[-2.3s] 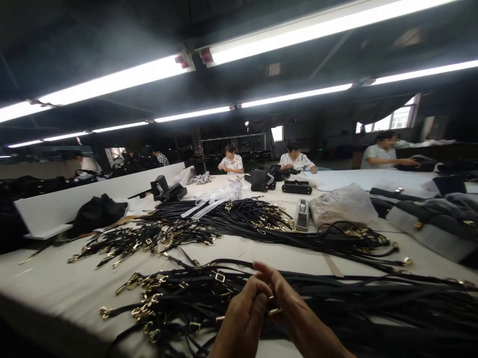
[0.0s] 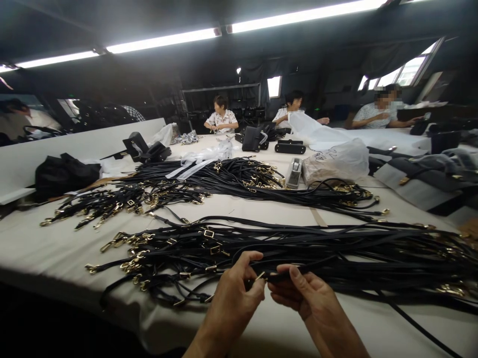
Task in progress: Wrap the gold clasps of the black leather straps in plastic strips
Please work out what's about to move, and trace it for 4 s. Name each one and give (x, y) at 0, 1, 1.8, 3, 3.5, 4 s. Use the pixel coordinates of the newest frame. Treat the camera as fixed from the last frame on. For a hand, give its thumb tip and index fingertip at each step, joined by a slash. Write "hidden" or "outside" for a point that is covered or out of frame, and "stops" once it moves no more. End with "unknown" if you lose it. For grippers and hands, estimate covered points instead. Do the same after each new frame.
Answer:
black leather strap with gold clasps: (272, 277) (253, 289) (261, 271) (252, 273) (245, 283) (239, 281)
left hand: (261, 279)/(263, 259) (263, 278)/(265, 249) (251, 271)/(257, 260) (248, 283)/(249, 273) (258, 289)/(256, 280) (250, 294)/(246, 282)
right hand: (291, 267)/(276, 271) (248, 278)/(245, 242) (256, 254)/(250, 245) (259, 268)/(270, 274) (248, 278)/(266, 289) (244, 277)/(260, 281)

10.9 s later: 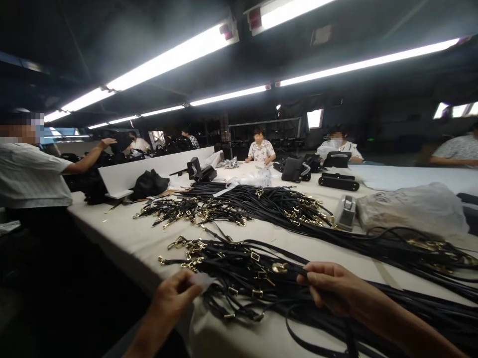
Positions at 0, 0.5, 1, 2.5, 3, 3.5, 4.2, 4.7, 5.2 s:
black leather strap with gold clasps: (300, 271) (263, 293) (241, 319) (232, 320) (227, 337) (230, 316) (220, 320) (214, 335) (217, 338)
translucent plastic strip: (199, 282) (220, 324) (212, 331) (215, 354) (218, 346) (221, 329) (213, 331) (204, 345) (209, 346)
left hand: (202, 285)/(193, 292) (226, 312)/(222, 326) (220, 327)/(217, 338) (222, 317)/(238, 321) (217, 334)/(226, 306) (217, 333)/(227, 347) (213, 339)/(223, 340) (201, 347)/(205, 349) outside/(209, 351)
right hand: (304, 273)/(299, 285) (259, 289)/(268, 323) (236, 313)/(246, 344) (241, 316)/(249, 330) (223, 332)/(226, 351) (237, 314)/(249, 319) (224, 321)/(231, 330) (208, 329)/(228, 346) (229, 340)/(237, 352)

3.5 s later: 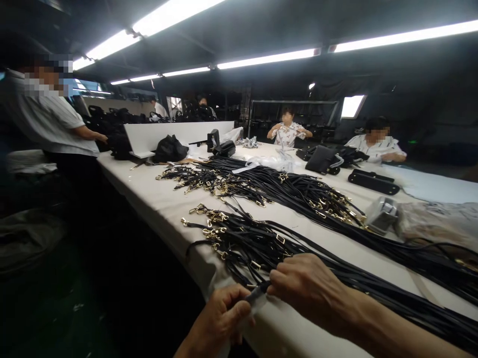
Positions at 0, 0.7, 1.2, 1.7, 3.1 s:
black leather strap with gold clasps: (263, 288) (253, 289) (246, 300) (247, 304) (259, 298)
translucent plastic strip: (252, 297) (244, 297) (233, 305) (237, 307) (248, 300)
left hand: (252, 302)/(256, 313) (249, 306)/(252, 306) (232, 307)/(233, 307) (234, 317)/(237, 311) (251, 284)/(249, 304)
right hand: (271, 289)/(283, 296) (259, 293)/(264, 302) (247, 297)/(262, 314) (263, 310)/(270, 322) (272, 298)/(275, 303)

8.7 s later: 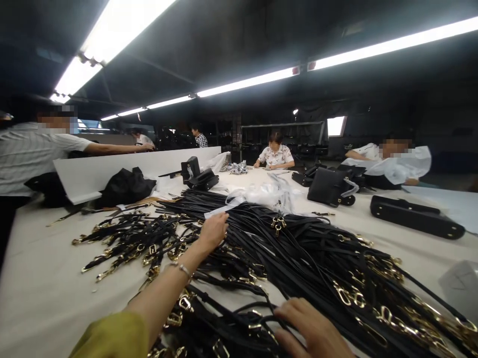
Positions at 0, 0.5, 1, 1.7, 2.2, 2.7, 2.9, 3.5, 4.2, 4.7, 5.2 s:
translucent plastic strip: (221, 210) (227, 209) (236, 206) hidden hidden hidden hidden hidden hidden hidden hidden
black leather strap with gold clasps: hidden (259, 296) (267, 292) (265, 288) (271, 320) outside hidden hidden hidden hidden hidden
left hand: (229, 227)/(231, 221) (220, 218)/(217, 214) (231, 213)/(229, 211) unknown
right hand: (273, 321)/(263, 307) (263, 301)/(257, 297) (268, 298)/(264, 291) (265, 286)/(276, 291) unknown

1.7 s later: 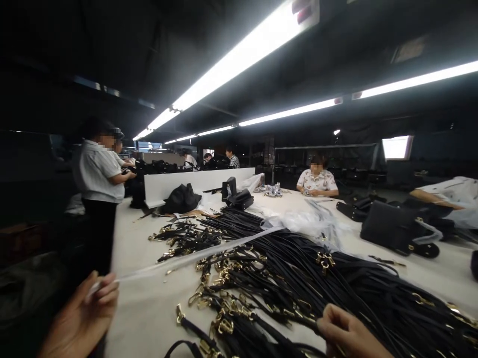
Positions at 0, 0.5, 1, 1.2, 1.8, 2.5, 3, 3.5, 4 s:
black leather strap with gold clasps: (315, 324) (329, 352) outside hidden hidden hidden hidden hidden hidden

